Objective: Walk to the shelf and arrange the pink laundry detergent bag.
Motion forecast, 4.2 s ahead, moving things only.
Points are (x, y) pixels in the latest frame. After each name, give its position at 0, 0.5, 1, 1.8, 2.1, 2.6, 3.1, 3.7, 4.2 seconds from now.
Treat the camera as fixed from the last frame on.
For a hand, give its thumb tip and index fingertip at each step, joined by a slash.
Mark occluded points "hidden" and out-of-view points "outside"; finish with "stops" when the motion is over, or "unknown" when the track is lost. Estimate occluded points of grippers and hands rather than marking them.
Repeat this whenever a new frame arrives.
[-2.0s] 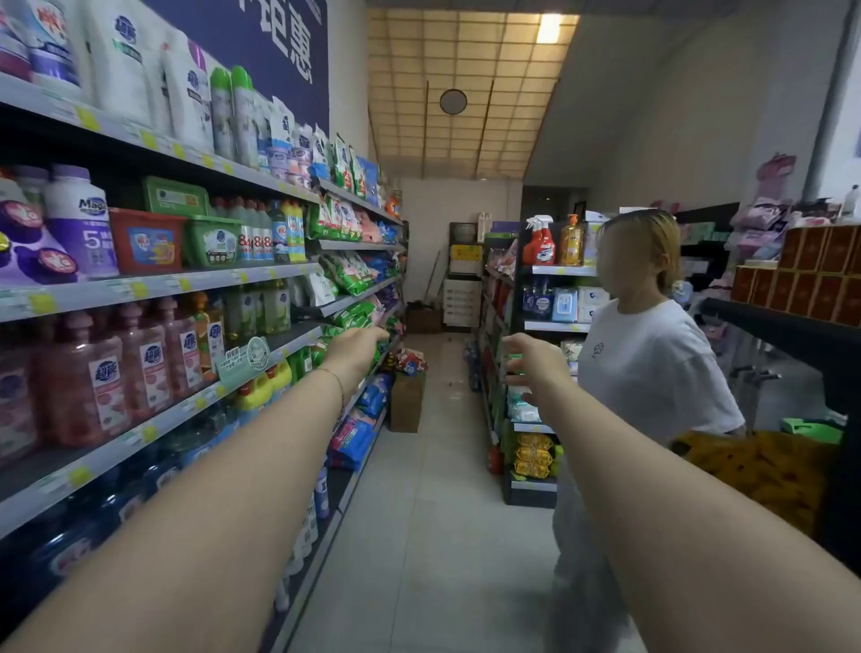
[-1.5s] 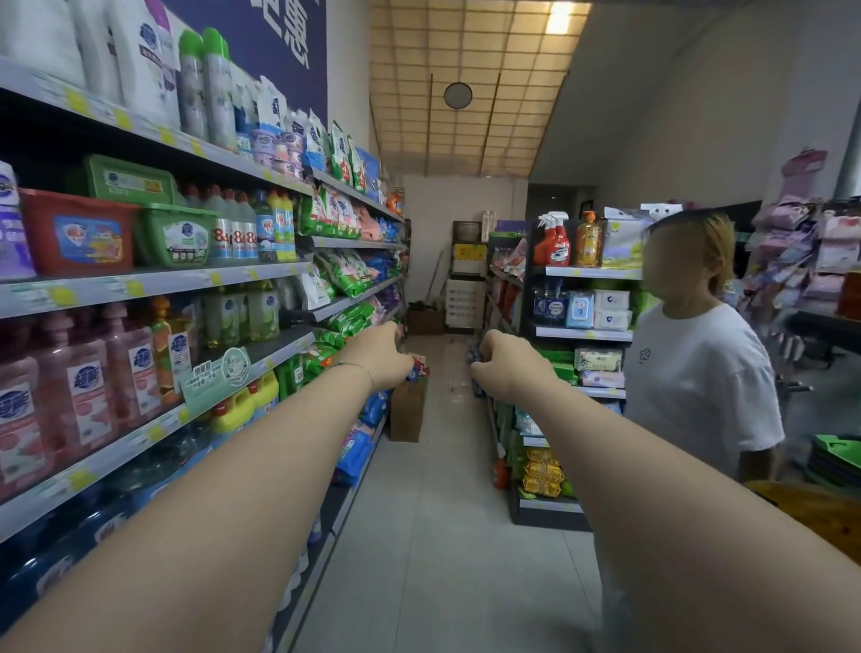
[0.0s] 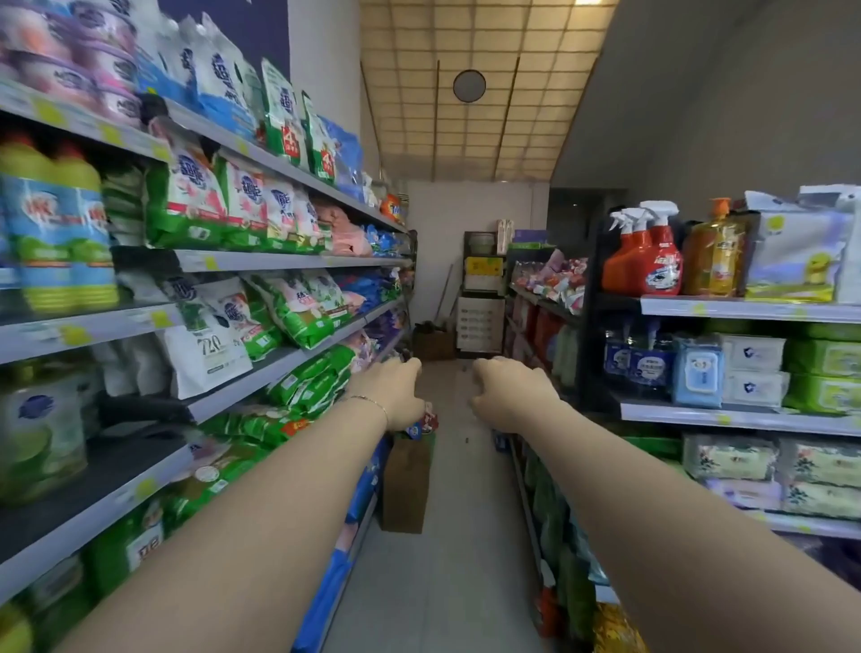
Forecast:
left hand: (423, 397)/(415, 371) (398, 347)/(395, 339) (416, 328)/(416, 318) (457, 305)/(457, 298) (462, 298)/(462, 293) (469, 295)/(469, 291) (482, 288)/(482, 284) stops
right hand: (467, 395)/(473, 377) (434, 342)/(437, 334) (442, 323)/(445, 317) (478, 303)/(480, 301) (479, 296)/(481, 294) (482, 291)/(483, 290) (493, 285)/(495, 283) (494, 287)/(495, 285) (492, 280)/(493, 279)

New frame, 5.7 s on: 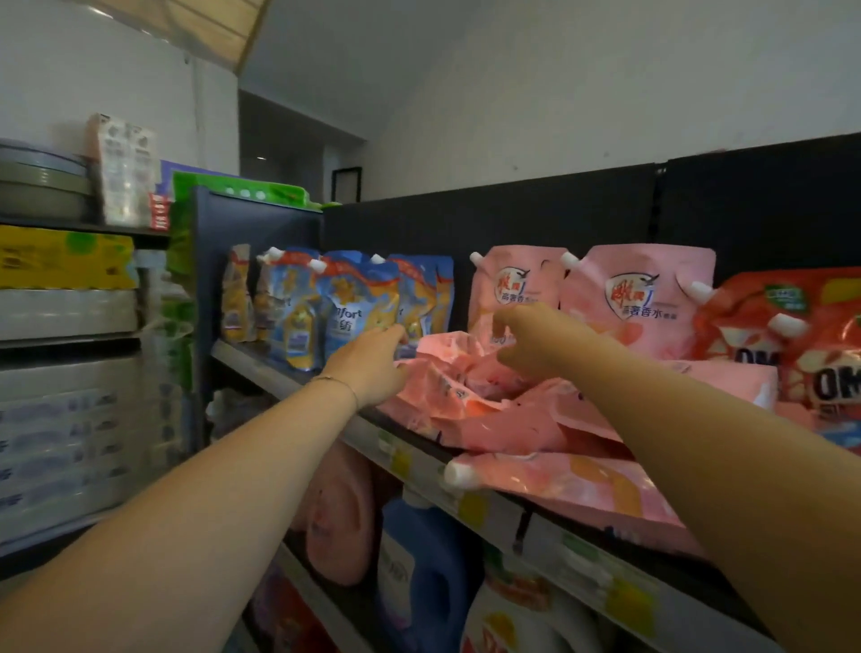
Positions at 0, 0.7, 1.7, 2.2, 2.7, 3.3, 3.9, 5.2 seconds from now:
pink detergent pouch: (460, 361) (467, 347) (409, 311) (377, 309) (348, 311) (315, 310) stops
pink detergent pouch: (464, 411) (464, 411) (464, 411) (464, 411) (464, 411) (446, 404) (437, 345) (382, 328)
pink detergent pouch: (693, 388) (693, 388) (693, 388) (693, 388) (693, 388) (693, 388) (693, 388) (620, 399)
left hand: (409, 363)/(406, 342) (463, 376)/(479, 338) (429, 305)/(419, 307) (407, 341)/(388, 315) (391, 335)/(373, 342) (464, 411)/(462, 409) (435, 293)/(434, 327) (420, 368)/(414, 339)
right hand: (500, 352)/(492, 331) (480, 315)/(480, 318) (457, 333)/(471, 334) (407, 358)/(425, 328) (432, 349)/(441, 348) (487, 340)/(490, 345) (485, 306)/(496, 299) (533, 389)/(546, 373)

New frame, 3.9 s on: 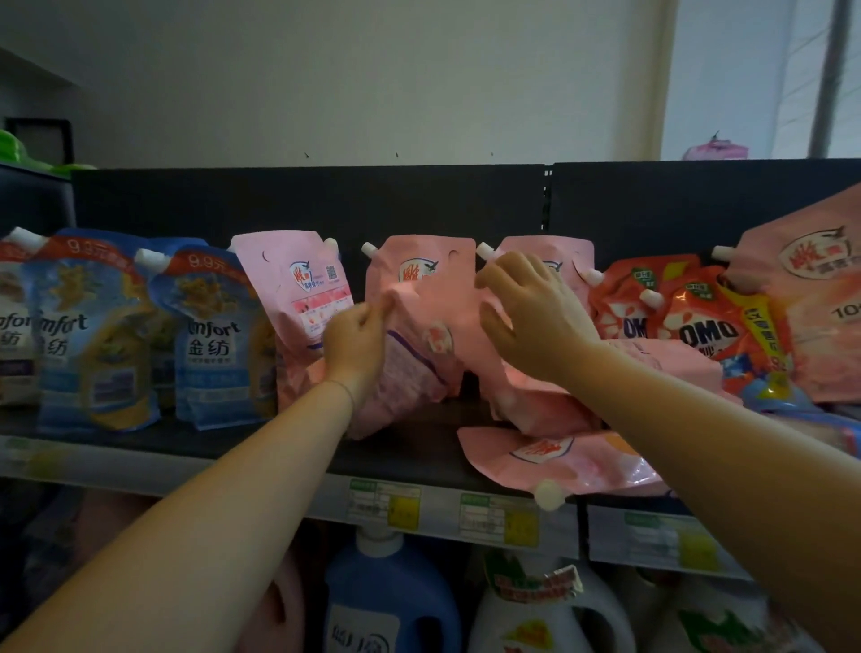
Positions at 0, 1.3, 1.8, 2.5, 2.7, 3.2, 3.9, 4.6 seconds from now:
pink detergent pouch: (410, 353) (370, 338) (350, 343) stops
pink detergent pouch: (639, 366) (620, 374) (500, 302) (446, 334) stops
pink detergent pouch: (545, 407) (545, 407) (545, 407) (545, 407) (545, 407) (587, 396) (505, 336) (508, 336)
pink detergent pouch: (572, 462) (572, 462) (572, 462) (572, 462) (572, 462) (572, 462) (572, 462) (677, 476)
left hand: (395, 290)/(396, 332) (387, 385)/(380, 350) (548, 410)/(502, 336) (454, 343)/(416, 307) (517, 353)/(516, 335) (601, 406)/(591, 393) (507, 343)/(489, 318) (493, 402)/(500, 403)
right hand: (486, 301)/(484, 291) (505, 383)/(505, 364) (496, 228)/(490, 237) (454, 313)/(466, 324) (553, 349)/(568, 359) (613, 350)/(620, 369) (522, 371)/(521, 371) (560, 489)/(541, 442)

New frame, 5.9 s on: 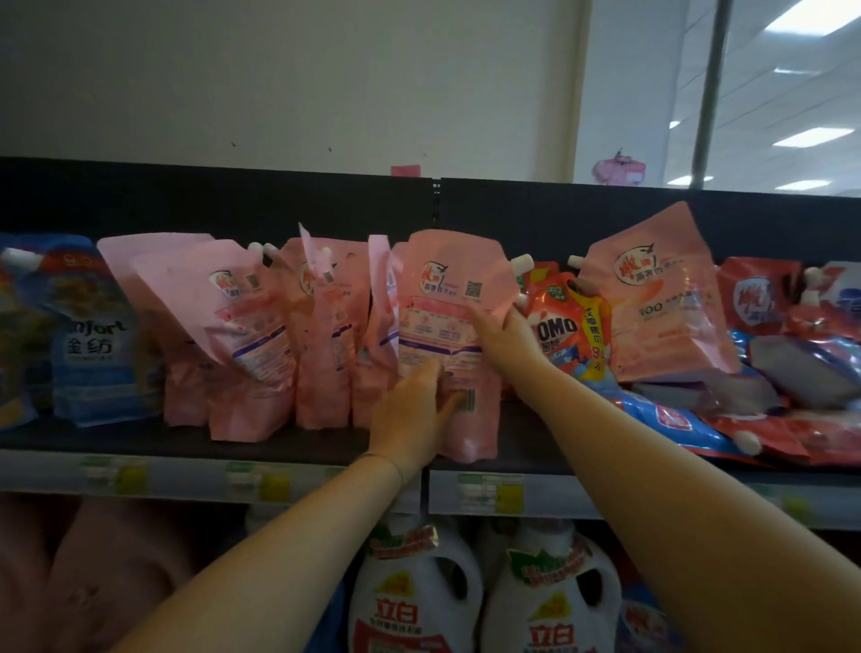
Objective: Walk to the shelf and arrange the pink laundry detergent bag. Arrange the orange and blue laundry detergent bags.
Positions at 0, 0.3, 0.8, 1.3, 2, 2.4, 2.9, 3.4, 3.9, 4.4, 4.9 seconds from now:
pink detergent pouch: (657, 296) (657, 296) (657, 296) (657, 296) (657, 296) (657, 296) (651, 304) (640, 301) (573, 295) (585, 347) (611, 340)
orange OMO detergent pouch: (565, 334) (565, 334) (566, 333) (560, 331) (521, 327) (541, 321) (564, 327) stops
left hand: (464, 390)/(445, 390) (535, 402)/(530, 374) (563, 364)/(550, 362) (542, 349)/(529, 369) (498, 331)/(475, 325) (531, 349)/(528, 330) (578, 368)/(575, 363) (617, 339)/(597, 334) (556, 300)/(565, 300) (572, 367)/(564, 371) (670, 445)/(659, 396)
right hand: (470, 300)/(473, 305) (516, 347)/(519, 354) (602, 357)/(605, 349) (572, 348)/(591, 341) (540, 371)/(533, 320) (549, 385)/(542, 382) (666, 314)/(708, 266) (638, 308)/(647, 311) (569, 304)/(576, 284) (552, 407)/(547, 373) (693, 428)/(683, 444)

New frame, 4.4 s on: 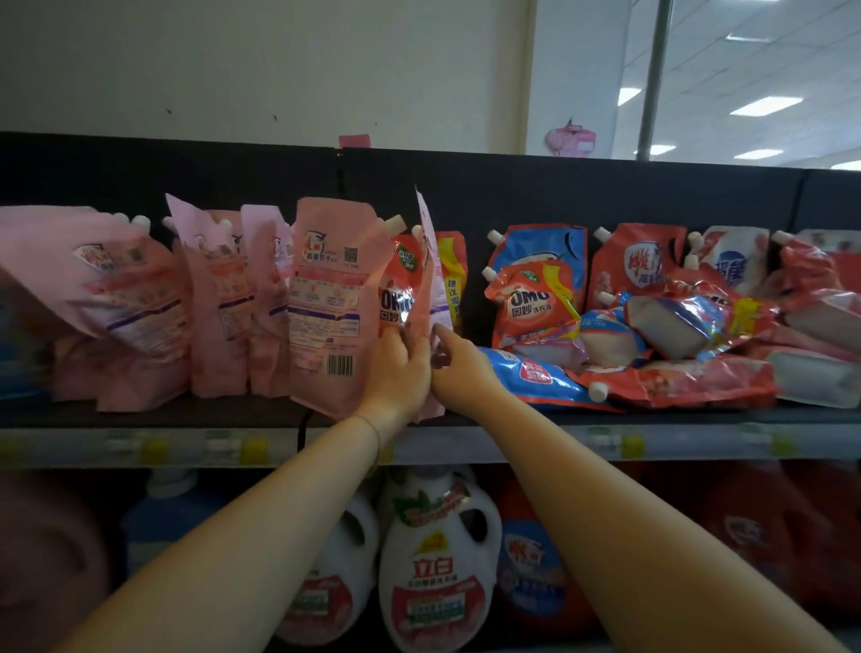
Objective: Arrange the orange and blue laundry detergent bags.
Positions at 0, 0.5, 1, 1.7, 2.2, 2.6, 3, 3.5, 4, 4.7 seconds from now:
blue detergent pouch with orange trim: (535, 378) (532, 378) (542, 374) (529, 358) (520, 352) (509, 309) (468, 302) (461, 307) stops
orange OMO detergent pouch: (535, 310) (535, 310) (535, 310) (535, 310) (535, 310) (535, 310) (535, 310) (553, 298) (540, 303) (520, 292)
left hand: (430, 327)/(426, 331) (523, 394)/(520, 352) (554, 386)/(544, 362) (513, 318)/(498, 330) (497, 310)/(488, 293) (542, 366)/(498, 306) (457, 275)/(456, 268) (521, 325)/(529, 311) (534, 355)/(519, 357) (544, 373)/(509, 358)
right hand: (417, 365)/(421, 335) (547, 379)/(542, 394) (576, 360)/(578, 381) (584, 402)/(574, 349) (551, 335)/(550, 340) (521, 254)/(525, 270) (493, 276)/(486, 294) (515, 331)/(510, 326) (528, 335)/(553, 334) (538, 340)/(544, 335)

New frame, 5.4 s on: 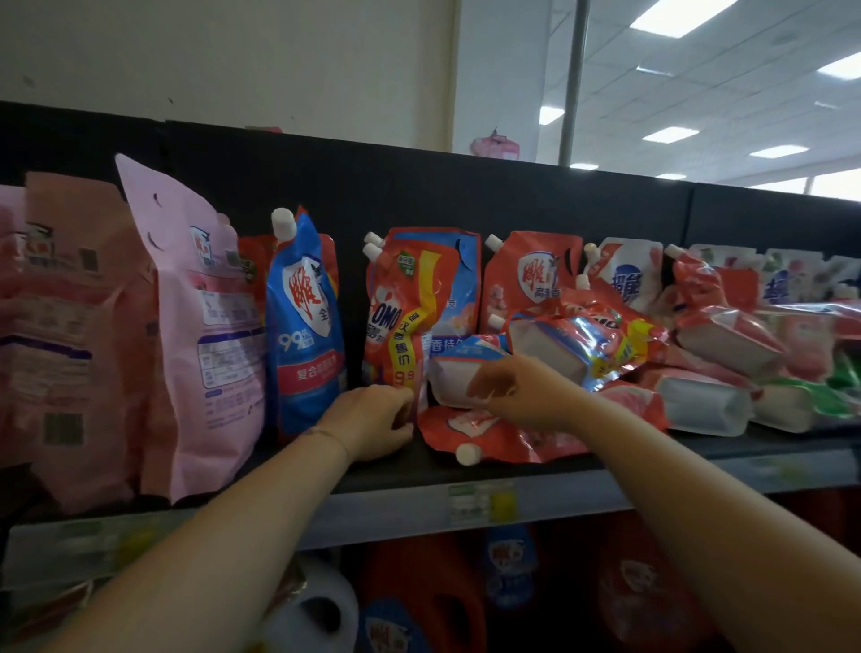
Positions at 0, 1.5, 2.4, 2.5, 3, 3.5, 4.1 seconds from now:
red-orange detergent pouch: (545, 424) (529, 337) (334, 328) stops
orange OMO detergent pouch: (581, 345) (581, 345) (581, 345) (581, 345) (604, 389) (610, 378) (604, 341)
blue detergent pouch with orange trim: (468, 368) (468, 368) (468, 368) (468, 368) (507, 385) (529, 369) (517, 374)
left hand: (417, 422)/(402, 419) (513, 432)/(452, 354) (328, 414)/(324, 355) (371, 433)/(380, 390) (533, 412)/(524, 371) (553, 352)/(541, 372) (515, 364)/(487, 351)
right hand: (484, 402)/(470, 395) (580, 255)/(565, 268) (434, 367)/(435, 373) (459, 382)/(453, 394) (601, 404)/(609, 408) (630, 382)/(675, 390) (623, 355)/(621, 339)

